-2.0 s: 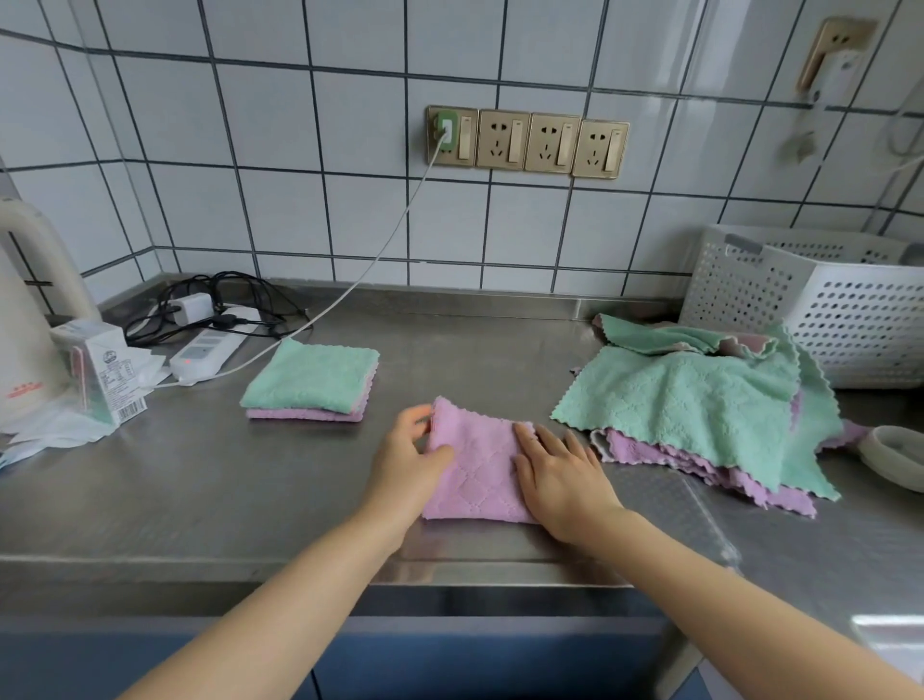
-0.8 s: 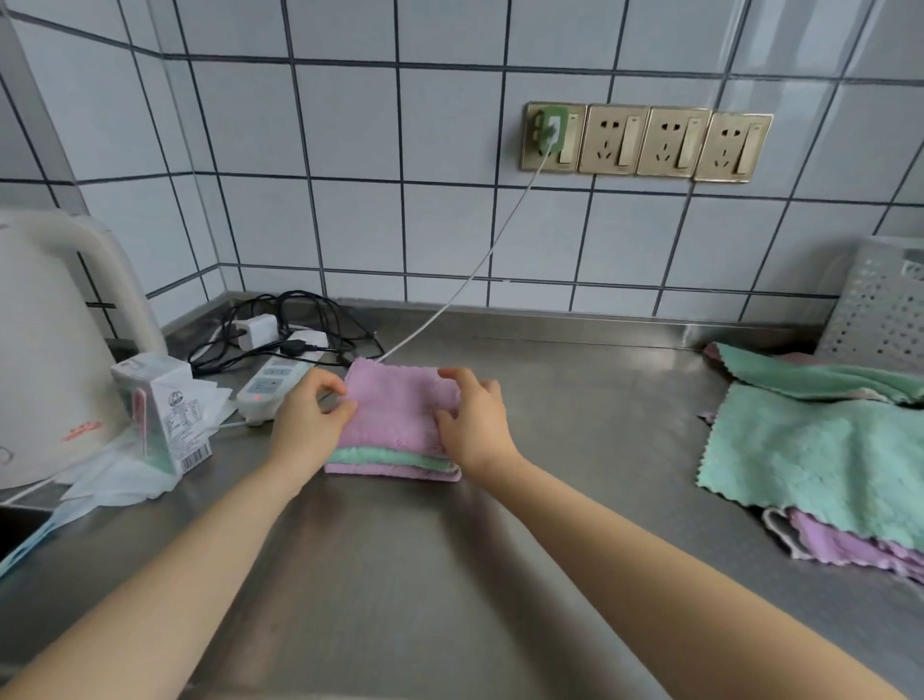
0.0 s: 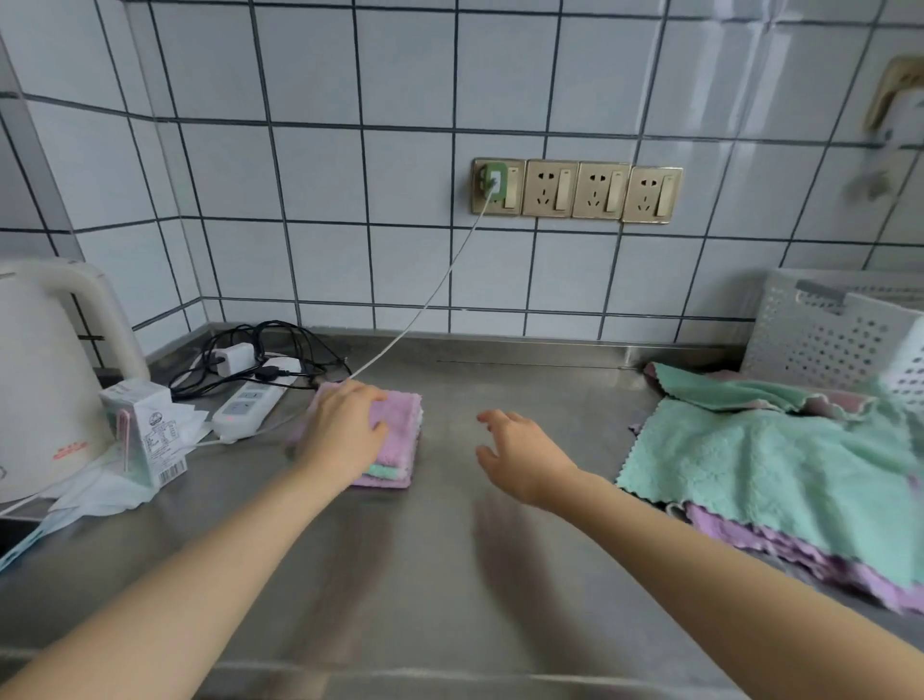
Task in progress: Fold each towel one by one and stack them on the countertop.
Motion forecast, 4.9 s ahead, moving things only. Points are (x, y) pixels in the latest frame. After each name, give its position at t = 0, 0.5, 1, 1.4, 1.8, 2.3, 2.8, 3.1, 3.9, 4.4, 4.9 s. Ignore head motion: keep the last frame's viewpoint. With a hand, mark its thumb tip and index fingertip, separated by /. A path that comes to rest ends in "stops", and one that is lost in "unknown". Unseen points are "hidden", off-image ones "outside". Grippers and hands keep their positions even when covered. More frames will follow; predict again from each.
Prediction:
green and pink towel: (787, 473) (787, 473) (752, 462) (730, 386) (766, 286) (639, 379) (544, 585) (532, 563) (535, 560) (534, 537) (541, 540)
left hand: (373, 422)/(381, 397) (680, 509)/(672, 476) (802, 546)/(787, 484) (682, 423)/(683, 426) (653, 271)/(668, 248) (557, 223)/(570, 229) (441, 475)/(419, 480) (433, 439)/(425, 448) (525, 518)/(519, 469) (553, 613)/(546, 537) (537, 657)/(538, 577)
right hand: (484, 445)/(483, 413) (846, 531)/(821, 493) outside/(923, 580) (902, 377)/(885, 365) outside (911, 230)/outside (648, 479)/(657, 478) (641, 445)/(629, 443) (587, 461)/(592, 442) (595, 580)/(574, 542) (655, 631)/(629, 591)

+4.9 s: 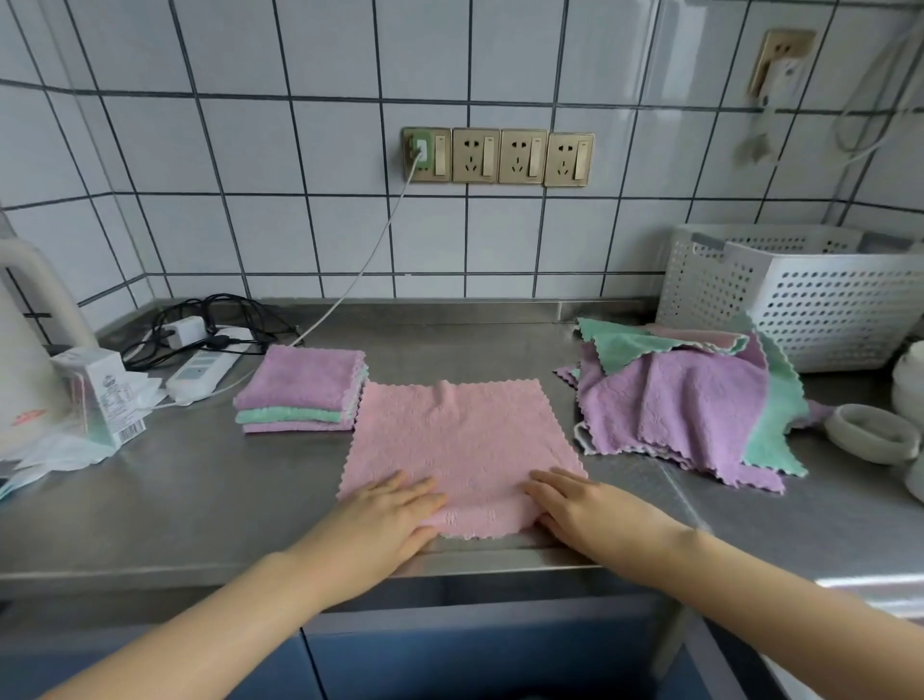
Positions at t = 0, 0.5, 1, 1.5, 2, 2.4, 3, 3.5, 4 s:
green and pink towel: (459, 455) (467, 468) (467, 481) (464, 470) (463, 458) (465, 452) (457, 459) (489, 476) (486, 517)
left hand: (442, 529)/(455, 482) (350, 530)/(392, 505) (339, 515)/(355, 489) (359, 450)/(342, 468) (354, 430)/(343, 450) (432, 461)/(437, 429) (452, 521)/(429, 469) (512, 531)/(539, 472) (438, 554)/(488, 508)
right hand: (544, 511)/(530, 488) (626, 544)/(590, 518) (643, 486)/(630, 497) (569, 427)/(574, 446) (568, 419)/(575, 435) (570, 443)/(554, 429) (579, 506)/(564, 496) (533, 547)/(527, 547) (548, 545)/(518, 494)

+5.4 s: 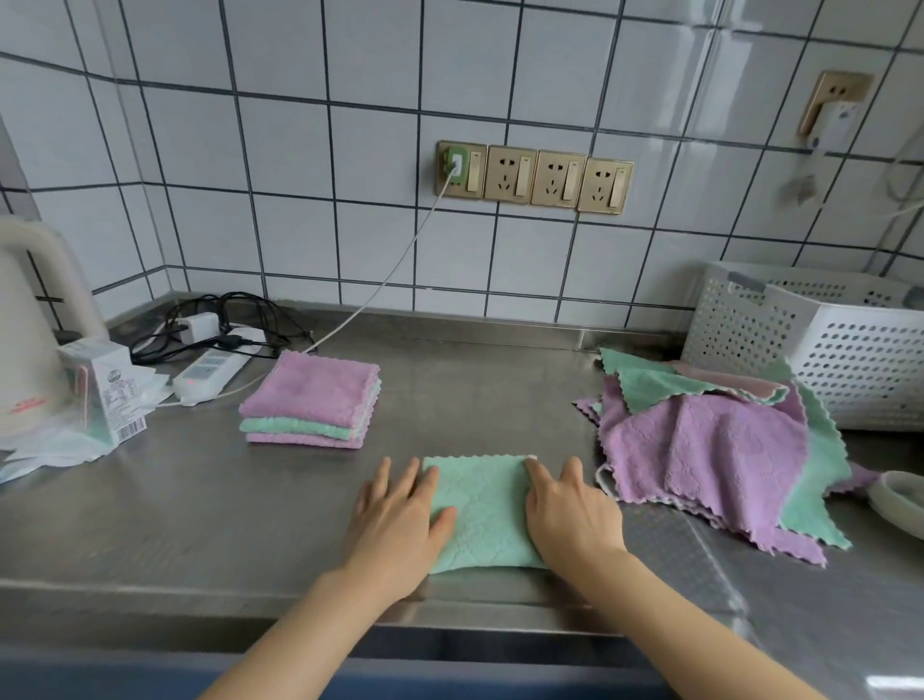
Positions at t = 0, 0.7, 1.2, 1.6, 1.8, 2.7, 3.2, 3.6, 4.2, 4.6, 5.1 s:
green and pink towel: (481, 511) (469, 491) (313, 360) (318, 374) stops
green and pink towel: (681, 382) (681, 382) (681, 382) (681, 382) (681, 382) (681, 382) (671, 376) (641, 335) (465, 402) (454, 461) (488, 529)
left hand: (454, 500)/(434, 462) (443, 479)/(446, 459) (277, 337)/(272, 327) (285, 359)/(282, 349) (280, 366)/(268, 336) (563, 411)/(562, 394) (690, 413)/(679, 367) (613, 335)/(622, 340) (413, 288)/(447, 266) (371, 368)/(380, 359) (397, 409)/(408, 413)
right hand: (536, 479)/(531, 447) (521, 463)/(532, 497) (354, 367)/(348, 367) (367, 369)/(366, 367) (364, 376)/(378, 346) (701, 401)/(686, 385) (745, 367)/(737, 367) (717, 294)/(726, 292) (612, 348)/(626, 359) (648, 359)/(671, 384) (591, 435)/(591, 448)

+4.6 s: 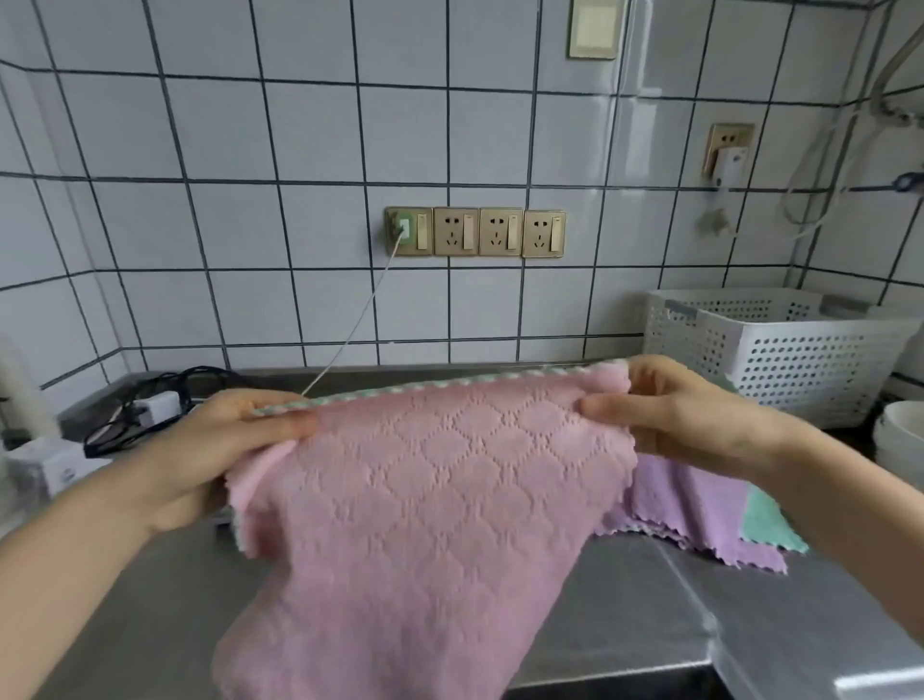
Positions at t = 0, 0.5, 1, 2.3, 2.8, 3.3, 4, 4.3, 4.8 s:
green and pink towel: (426, 520) (472, 577) (475, 546) (457, 551) (453, 555) (453, 555) (450, 555) (444, 558) (483, 569)
left hand: (325, 451)/(338, 434) (367, 472)/(378, 474) (454, 604)/(460, 534) (334, 547)/(316, 573) (327, 528)/(323, 541) (325, 539)/(318, 549) (464, 630)/(464, 551) (498, 631)/(470, 555) (510, 626)/(519, 593)
right hand: (579, 410)/(601, 430) (558, 473)/(559, 487) (521, 579)/(509, 559) (554, 500)/(556, 511) (545, 492)/(556, 510) (544, 500)/(551, 509) (532, 596)/(511, 567) (601, 607)/(564, 580) (613, 566)/(571, 559)

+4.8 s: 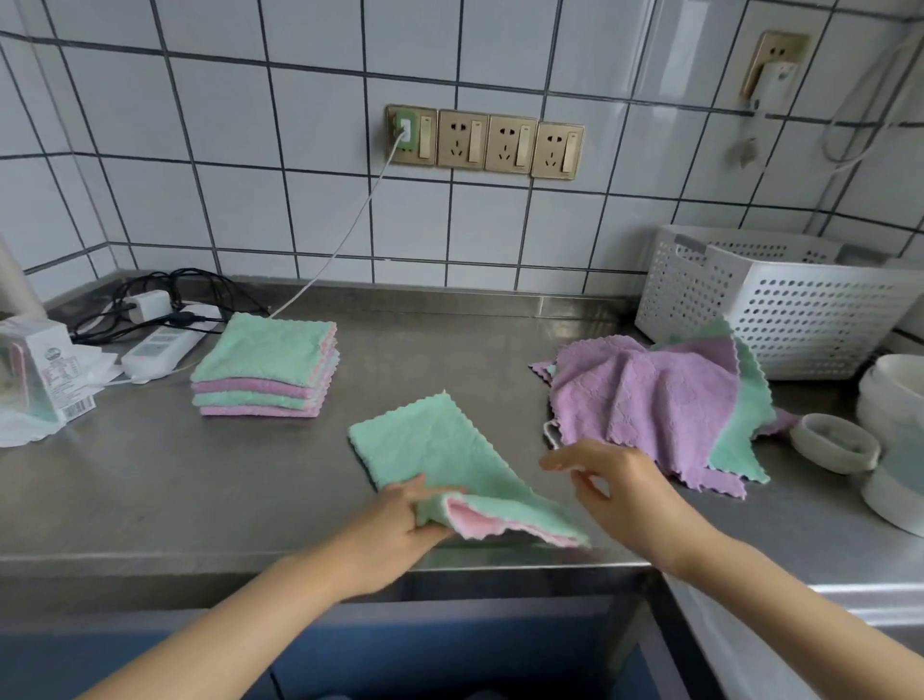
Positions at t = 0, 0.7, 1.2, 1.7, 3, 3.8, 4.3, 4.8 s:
green and pink towel: (455, 469) (398, 462) (395, 455) (394, 463) (259, 333) stops
left hand: (473, 517)/(486, 492) (360, 445)/(362, 451) (359, 445)/(347, 411) (368, 458)/(354, 423) (226, 330)/(221, 314) (279, 349)/(282, 319) (561, 447)/(566, 430) (624, 462)/(626, 417)
right hand: (578, 475)/(539, 465) (452, 436)/(469, 451) (454, 427)/(463, 441) (448, 440)/(446, 409) (316, 351)/(316, 356) (404, 394)/(399, 393) (700, 471)/(668, 451) (668, 463)/(687, 451)

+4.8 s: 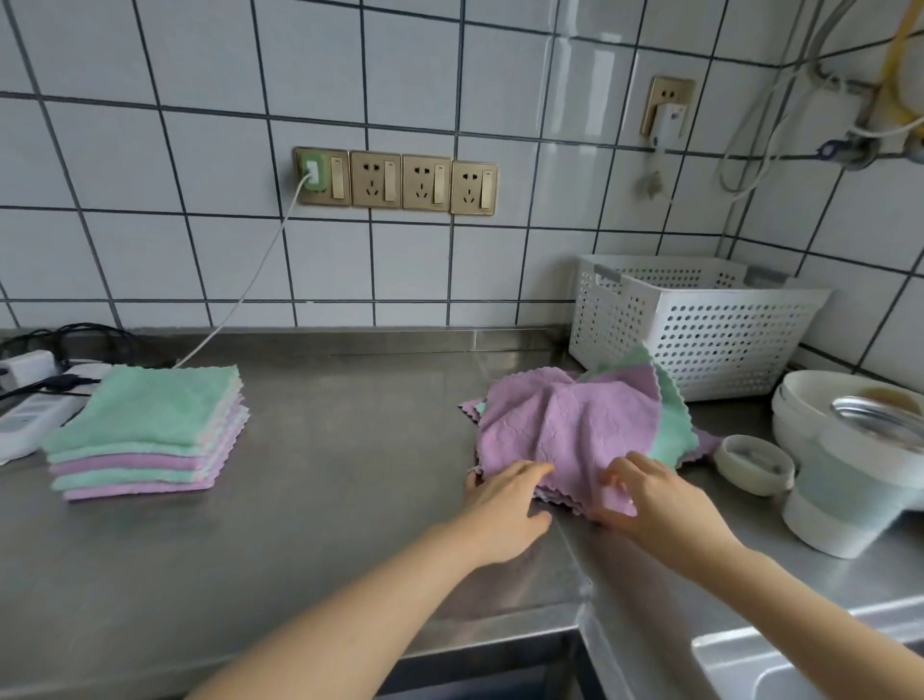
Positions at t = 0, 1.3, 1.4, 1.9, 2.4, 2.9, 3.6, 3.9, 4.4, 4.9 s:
purple and gray towel: (567, 430) (384, 513) (360, 549) (379, 504) (358, 494) (369, 482) (342, 540) (358, 525) stops
left hand: (547, 509)/(549, 458) (236, 340)/(238, 350) (242, 412)/(209, 435) (251, 414)/(247, 390) (325, 606)/(345, 517) (213, 543)/(260, 510) (76, 620)/(114, 593) (196, 511)/(184, 535) (193, 498)/(184, 517) (193, 514)/(172, 503)
right hand: (592, 506)/(611, 491) (514, 352)/(517, 369) (490, 409)/(498, 425) (447, 395)/(452, 383) (366, 591)/(384, 544) (374, 580)/(385, 545) (462, 555)/(512, 567) (454, 479)/(473, 495) (460, 478)/(468, 507) (468, 477)/(473, 492)

